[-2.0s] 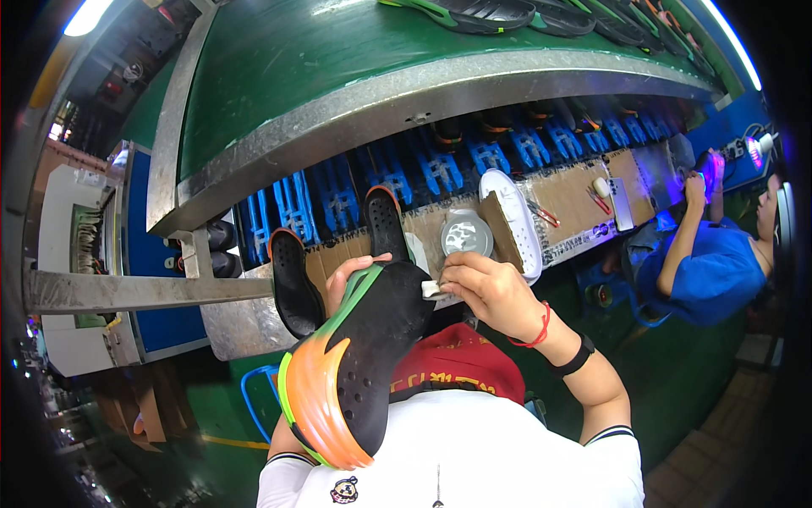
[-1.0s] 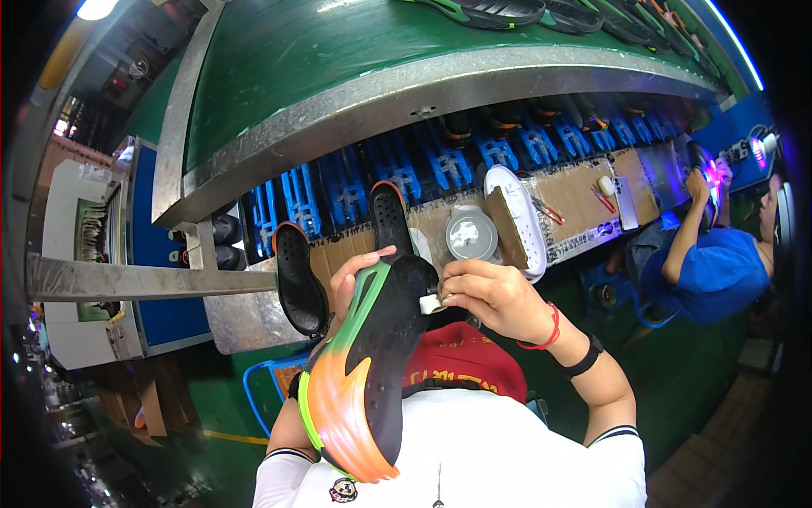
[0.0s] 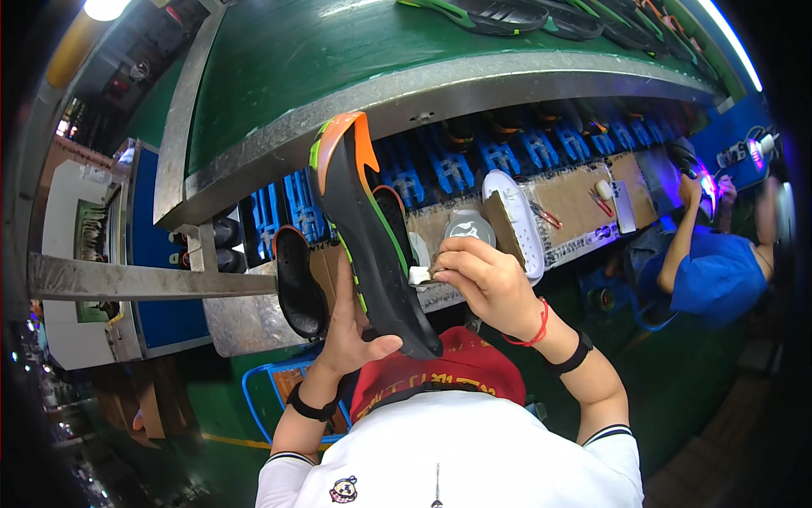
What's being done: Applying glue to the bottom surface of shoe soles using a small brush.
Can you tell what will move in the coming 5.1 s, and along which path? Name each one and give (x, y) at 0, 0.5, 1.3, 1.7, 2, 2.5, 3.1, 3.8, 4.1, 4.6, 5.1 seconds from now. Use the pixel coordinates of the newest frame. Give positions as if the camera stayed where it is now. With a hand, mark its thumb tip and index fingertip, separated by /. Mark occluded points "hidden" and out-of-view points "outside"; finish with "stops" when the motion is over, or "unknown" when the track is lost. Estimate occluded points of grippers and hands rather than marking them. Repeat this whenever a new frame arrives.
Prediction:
black sole with orange and green trim: (374, 241) (376, 245) (353, 274) (358, 276) (371, 278) (542, 101) (513, 54) outside stops
small white-tipped glue brush: (422, 274) (420, 272) (451, 280) (476, 272) (492, 272) (552, 270) (503, 275) (464, 241) (460, 240) (462, 244) (418, 284)
black sole with orange and green trim: (299, 283) (299, 283) (299, 283) (299, 283) (299, 283) (299, 283) (299, 283) (299, 282) (291, 285) (310, 284) (317, 291)
left hand: (400, 339)/(340, 244) (399, 343)/(347, 246) (330, 311)/(380, 278) (326, 315)/(383, 271) (336, 322)/(393, 280) (462, 121)/(534, 109) (416, 211)/(412, 183) (293, 316)/(289, 309) (259, 310)/(285, 288) (311, 308)/(315, 287) (396, 341)/(382, 308)
right hand: (441, 276)/(440, 265) (436, 278)/(438, 265) (471, 280)/(472, 272) (497, 273)/(495, 266) (512, 276)/(510, 270) (567, 271)/(564, 272) (519, 278)/(517, 276) (468, 251)/(473, 249) (464, 248)/(470, 247) (465, 249)/(470, 248) (436, 284)/(435, 275)

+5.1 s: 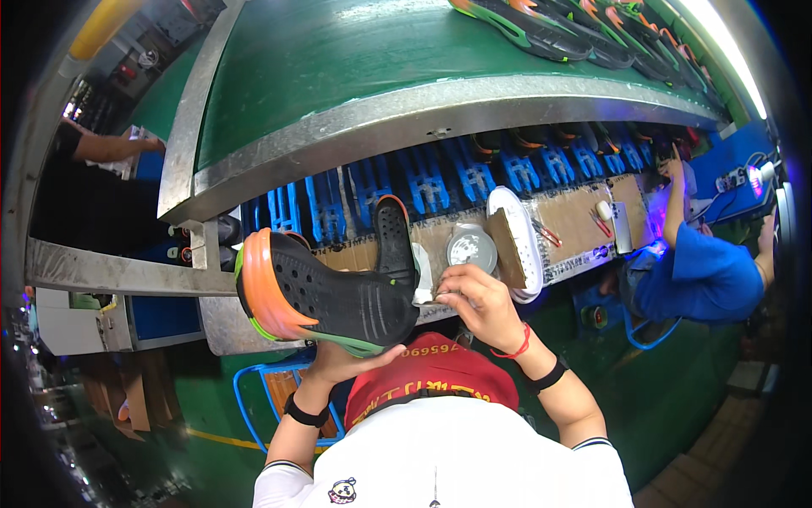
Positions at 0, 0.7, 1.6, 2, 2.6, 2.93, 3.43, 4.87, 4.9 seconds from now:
small white-tipped glue brush: (426, 296) (425, 307) (418, 297) (415, 288) (417, 322) (412, 340) (414, 327) (554, 285) (555, 287)
black sole with orange and green trim: (327, 298) (330, 295) (347, 274) (350, 272) (336, 361) (347, 367) (345, 364) (470, 135) (486, 111)
left hand: (401, 351)/(389, 318) (411, 357)/(400, 321) (410, 370)/(365, 285) (409, 373)/(364, 285) (292, 308)/(339, 291) (303, 321)/(351, 304) (311, 319)/(353, 299) (479, 160)/(468, 104) (487, 96)/(485, 76)
right hand: (444, 297)/(444, 288) (439, 309)/(443, 297) (437, 303)/(436, 292) (434, 294)/(434, 280) (438, 316)/(437, 306) (429, 333)/(429, 323) (432, 324)/(431, 316) (565, 283)/(560, 278) (568, 285)/(563, 280)

